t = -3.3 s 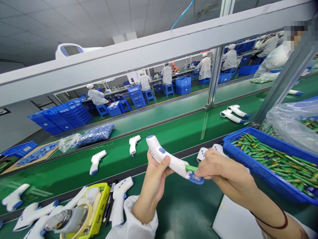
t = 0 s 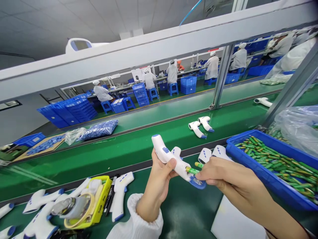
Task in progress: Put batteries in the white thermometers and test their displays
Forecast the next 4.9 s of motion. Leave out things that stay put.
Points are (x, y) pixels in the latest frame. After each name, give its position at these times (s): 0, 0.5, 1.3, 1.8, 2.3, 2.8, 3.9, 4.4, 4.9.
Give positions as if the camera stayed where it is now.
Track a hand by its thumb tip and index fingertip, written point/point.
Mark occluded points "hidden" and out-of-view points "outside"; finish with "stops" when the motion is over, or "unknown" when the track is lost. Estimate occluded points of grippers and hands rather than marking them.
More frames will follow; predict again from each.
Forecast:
white infrared thermometer: (171, 158) (173, 160) (170, 160) (170, 161) (169, 161) (168, 164) (171, 166) (174, 170) (174, 170)
white infrared thermometer: (196, 129) (196, 129) (196, 129) (196, 129) (196, 129) (196, 129) (196, 129) (144, 135) (154, 150)
green batteries: (194, 169) (192, 163) (191, 161) (192, 162) (185, 166) (185, 173) hidden hidden hidden
left hand: (176, 156)/(164, 149) (178, 156)/(168, 151) (176, 156)/(168, 153) (173, 154)/(172, 153) (172, 154)/(172, 152) (175, 156)/(175, 153) (169, 160)/(161, 151) (145, 137)/(142, 137) (157, 144)/(152, 137)
right hand: (207, 176)/(199, 183) (202, 171)/(194, 176) (202, 169)/(193, 174) (207, 156)/(204, 135) (192, 166)/(181, 164) (197, 173)/(181, 175) unknown

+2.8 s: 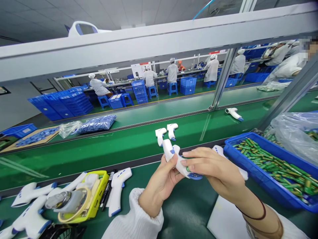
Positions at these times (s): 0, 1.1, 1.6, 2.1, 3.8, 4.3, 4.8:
white infrared thermometer: (175, 159) (171, 163) (172, 166) stops
white infrared thermometer: (160, 135) (160, 135) (143, 133) (168, 145) (156, 167) stops
white infrared thermometer: (171, 130) (171, 130) (171, 130) hidden hidden (134, 127) (154, 146)
left hand: (177, 153)/(176, 150) (168, 157)/(160, 149) (145, 134)/(141, 133) (162, 140)/(155, 133) unknown

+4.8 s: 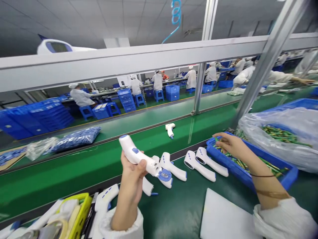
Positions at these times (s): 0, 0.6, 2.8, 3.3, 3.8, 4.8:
white infrared thermometer: (139, 156) (141, 158) (122, 167) (123, 182) stops
white infrared thermometer: (170, 129) (170, 129) (170, 129) (170, 129) (136, 137) (144, 156)
left hand: (147, 157)/(131, 147) (145, 155)/(140, 152) (126, 161)/(119, 155) (129, 151)/(126, 150) (134, 140)/(130, 140) (152, 157)/(143, 153)
right hand: (209, 138)/(207, 135) (169, 167)/(164, 162) unknown

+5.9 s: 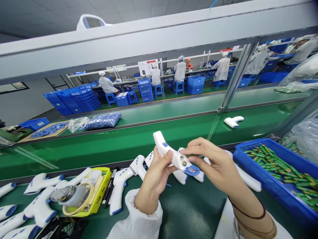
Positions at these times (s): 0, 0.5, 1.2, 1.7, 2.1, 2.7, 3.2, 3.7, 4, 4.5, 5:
white infrared thermometer: (150, 159) (150, 159) (150, 159) (150, 159) (160, 169) (165, 160) (168, 159) (170, 162) (168, 158) (161, 154) (158, 167)
white infrared thermometer: (170, 152) (167, 151) (187, 158) (213, 209) stops
green batteries: hidden hidden hidden hidden hidden (200, 161) (193, 166) (204, 171) (195, 167) (183, 153) (182, 162)
left hand: (173, 148)/(167, 148) (172, 147)/(167, 147) (201, 172)/(172, 141) (179, 166)/(174, 151) (159, 156)/(154, 153) (152, 141)/(148, 133) (155, 141)/(151, 134) (157, 142)/(153, 134) (156, 141)/(148, 133) (150, 139)/(146, 133) (150, 140)/(146, 131)
right hand: (189, 157)/(183, 154) (200, 177)/(180, 160) (209, 162)/(204, 156) unknown

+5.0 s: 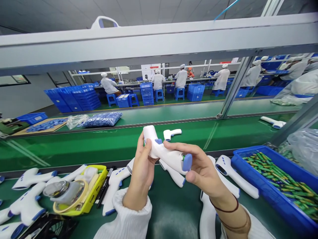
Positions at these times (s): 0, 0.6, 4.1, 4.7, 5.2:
white infrared thermometer: (165, 152) (161, 149) (178, 212) stops
white infrared thermometer: (132, 165) (132, 165) (153, 170) (153, 155) (161, 156)
left hand: (152, 136)/(147, 129) (150, 137)/(139, 126) (154, 159)/(151, 152) (137, 136)/(133, 126) (144, 138)/(141, 130)
right hand: (189, 173)/(178, 148) (183, 148)/(182, 149) (259, 151)/(258, 148) (198, 164)/(200, 163) (196, 173)/(188, 175)

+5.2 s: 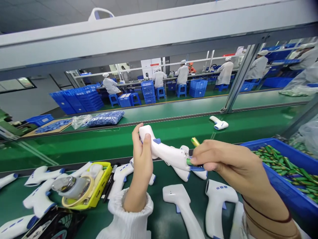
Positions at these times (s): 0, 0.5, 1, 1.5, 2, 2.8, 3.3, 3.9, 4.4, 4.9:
white infrared thermometer: (164, 151) (166, 150) (165, 149) (164, 148) (162, 148) (161, 174) (150, 161) stops
white infrared thermometer: (219, 123) (219, 123) (219, 123) (219, 123) (219, 123) (177, 126) (173, 138) (180, 145) (178, 146) (177, 144)
green batteries: (193, 151) (205, 138) (199, 147) hidden hidden hidden hidden hidden hidden hidden
left hand: (146, 132)/(142, 125) (151, 132)/(149, 127) (151, 132)/(147, 126) (152, 133)/(148, 129) (148, 135)/(142, 125) (161, 150)/(159, 140) (180, 146)/(172, 125) (193, 154)/(182, 127) (191, 152)/(178, 128) (190, 151)/(176, 128)
right hand: (200, 164)/(192, 165) (206, 137)/(201, 122) (193, 151)/(199, 148) (195, 151)/(184, 151) (178, 146)/(175, 141) (176, 129)/(179, 127) (179, 122)/(170, 125) (186, 132)/(182, 128) (186, 137)/(181, 127) (185, 141)/(181, 127)

